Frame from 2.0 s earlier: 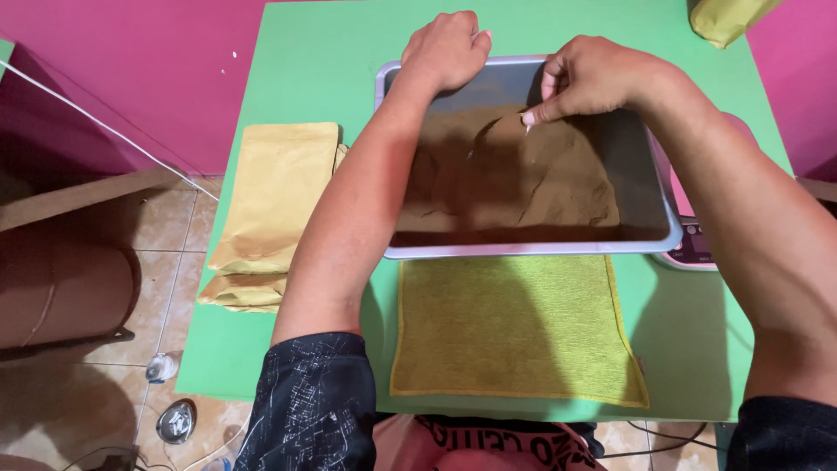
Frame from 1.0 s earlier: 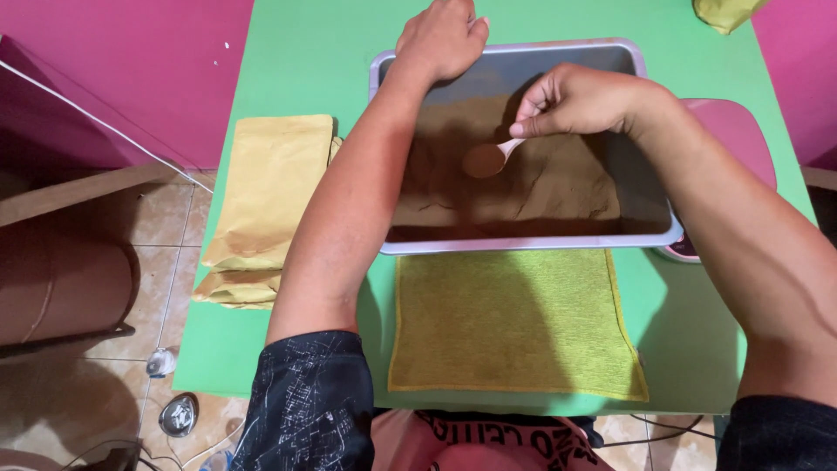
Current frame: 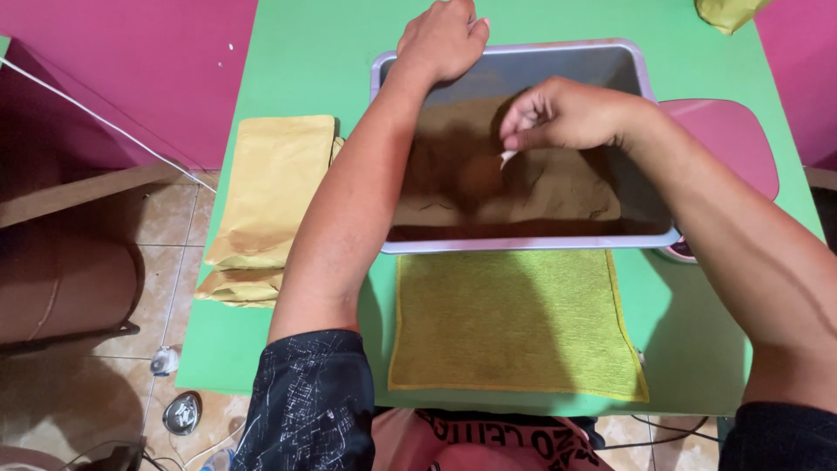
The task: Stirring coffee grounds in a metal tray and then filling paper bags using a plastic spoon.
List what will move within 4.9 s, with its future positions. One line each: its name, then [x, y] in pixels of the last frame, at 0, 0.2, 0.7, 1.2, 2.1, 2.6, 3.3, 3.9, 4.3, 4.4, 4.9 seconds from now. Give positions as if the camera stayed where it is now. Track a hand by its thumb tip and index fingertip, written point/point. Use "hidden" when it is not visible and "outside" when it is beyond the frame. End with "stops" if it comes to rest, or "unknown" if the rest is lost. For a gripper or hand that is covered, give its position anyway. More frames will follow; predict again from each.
white plastic spoon: [509, 154] [511, 149] [511, 146] [519, 125] [536, 116] [619, 196] [625, 219] stops
grey tray of coffee grounds: [521, 149] [521, 149] [521, 150] [520, 148] [519, 151] [516, 151] [520, 202] stops
left hand: [483, 21]/[467, 35] [482, 20]/[466, 36] [482, 21]/[465, 36] [482, 21]/[467, 33] [482, 22]/[466, 39] [483, 20]/[467, 29] outside/[503, 12] [537, 31]/outside [486, 21]/outside [530, 39]/outside [594, 63]/outside
right hand: [507, 146]/[502, 144] [512, 142]/[514, 146] [511, 136]/[514, 140] [518, 115]/[528, 118] [545, 111]/[551, 107] [633, 169]/[643, 188] [637, 82]/[655, 111] [604, 10]/[550, 23] [549, 51]/outside [574, 40]/outside outside

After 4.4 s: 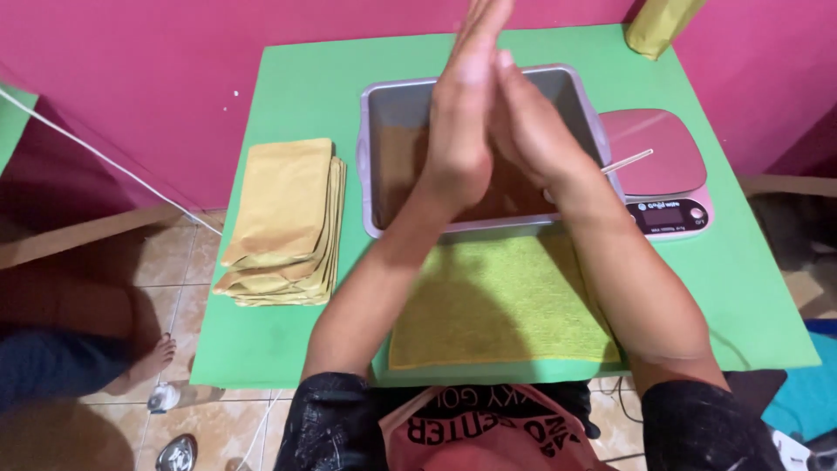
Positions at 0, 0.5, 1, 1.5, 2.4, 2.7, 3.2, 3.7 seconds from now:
yellow-brown paper bag: [280, 200] [280, 200] [280, 200] [280, 200] [294, 195] [291, 189] [209, 138] [477, 151]
left hand: [476, 45]/outside [524, 60]/[506, 5] [458, 41]/[484, 35] [231, 103]/[209, 153] [281, 186]/[261, 195] [259, 189]/[250, 189] [127, 78]/[123, 94] [465, 50]/[423, 97]
right hand: [508, 45]/[470, 16] [647, 4]/outside [486, 78]/[474, 51] [532, 57]/[533, 69] [524, 69]/[533, 70] [524, 73]/[534, 73] [540, 53]/[542, 68] [577, 60]/[517, 100]

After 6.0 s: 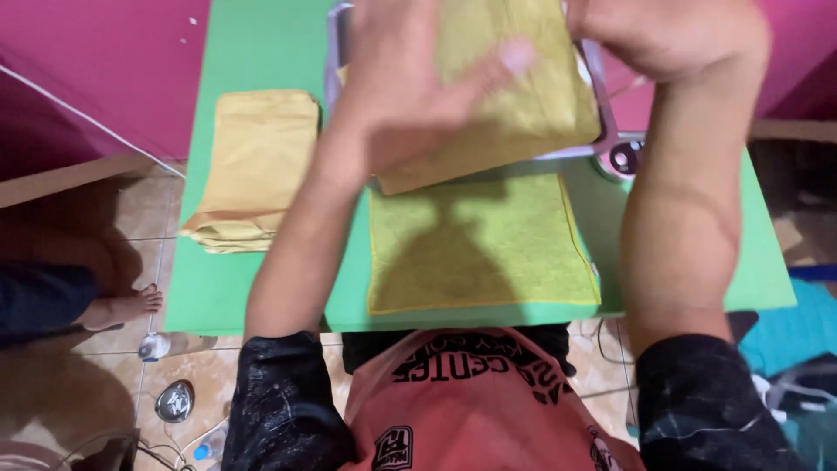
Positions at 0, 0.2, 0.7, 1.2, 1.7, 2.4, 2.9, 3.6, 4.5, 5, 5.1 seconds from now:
yellow-brown paper bag: [484, 98] [400, 92] outside outside outside outside outside outside outside [482, 177] [468, 214]
right hand: [553, 21]/[557, 27] [500, 57]/[495, 57] [481, 46]/[476, 48] outside [496, 4]/outside outside/[505, 13] outside outside outside [577, 209]/[561, 202] [556, 255]/[541, 244]

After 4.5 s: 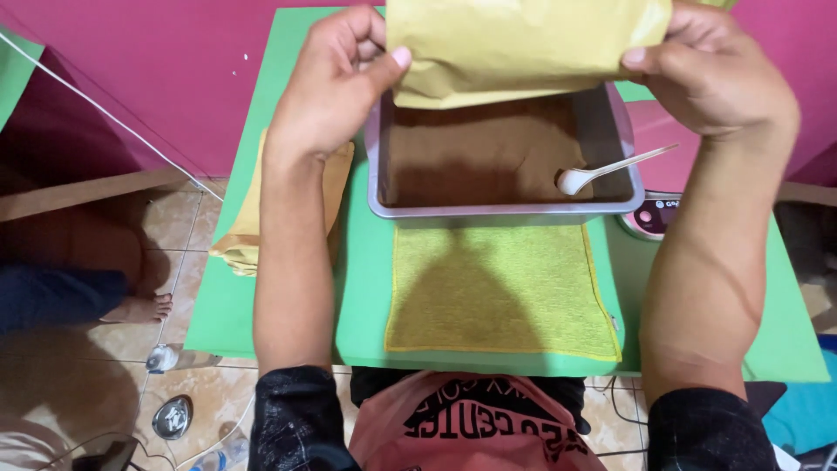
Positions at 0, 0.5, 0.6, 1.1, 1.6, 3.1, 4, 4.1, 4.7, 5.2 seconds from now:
yellow-brown paper bag: [523, 46] [513, 229] [496, 262] [483, 300] [501, 290] [500, 277] [499, 263] [493, 257] [447, 266] [440, 274]
left hand: [410, 52]/[405, 55] [388, 274]/[387, 266] [368, 292]/[393, 265] [381, 284]/[383, 274] [411, 309]/[400, 306] [414, 297]/[426, 260] [404, 292]/[413, 269] [404, 289]/[399, 255] [477, 308]/[504, 227] [474, 302]/[482, 231]
right hand: [626, 60]/[617, 45] [604, 266]/[589, 258] [580, 310]/[566, 298] [560, 347]/[554, 340] [573, 327]/[562, 318] [553, 306]/[553, 276] [560, 296]/[562, 270] [560, 295]/[560, 269] [530, 305]/[517, 242] [545, 297]/[547, 236]

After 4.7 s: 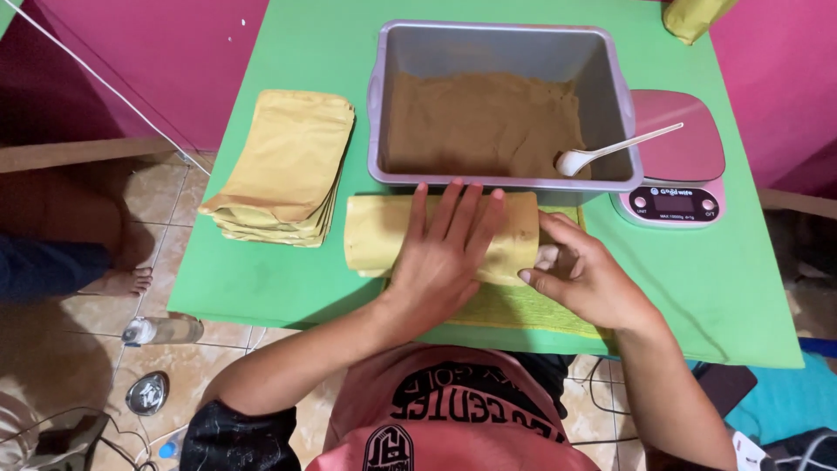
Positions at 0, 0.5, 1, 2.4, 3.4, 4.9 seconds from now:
white plastic spoon: [613, 148] [613, 148] [613, 148] [613, 148] [600, 143] [498, 101]
yellow-brown paper bag: [442, 237] [434, 245] [419, 260] [420, 259] [441, 124] [418, 205]
left hand: [469, 283]/[503, 196] [466, 277]/[479, 202] [459, 295]/[460, 223] [464, 301]/[457, 218] [492, 154]/[455, 66] [454, 209]/[418, 130]
right hand: [523, 281]/[514, 215] [539, 272]/[545, 209] [536, 304]/[534, 273] [554, 275]/[553, 250] [617, 150]/[626, 136] [508, 88]/[505, 90]

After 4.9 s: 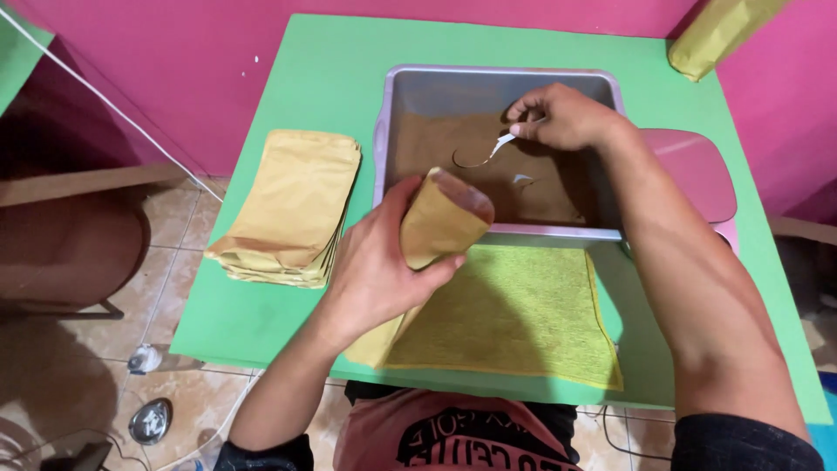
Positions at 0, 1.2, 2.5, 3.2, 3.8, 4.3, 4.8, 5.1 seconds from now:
white plastic spoon: [502, 141] [493, 151] [504, 166] [518, 110] [484, 176] [494, 157] stops
yellow-brown paper bag: [421, 255] [424, 264] [451, 244] [406, 236] [417, 239] stops
left hand: [457, 260]/[422, 181] [449, 273]/[407, 192] [482, 263]/[423, 173] [440, 253]/[359, 181] [447, 254]/[371, 169] [460, 245]/[380, 156] [458, 243]/[386, 158] [456, 241]/[386, 161]
right hand: [512, 130]/[509, 131] [499, 145]/[496, 147] [508, 161]/[502, 158] [532, 105]/[526, 104] [485, 173]/[482, 174] [500, 151]/[499, 150] [502, 155]/[500, 154] [501, 155]/[501, 158]

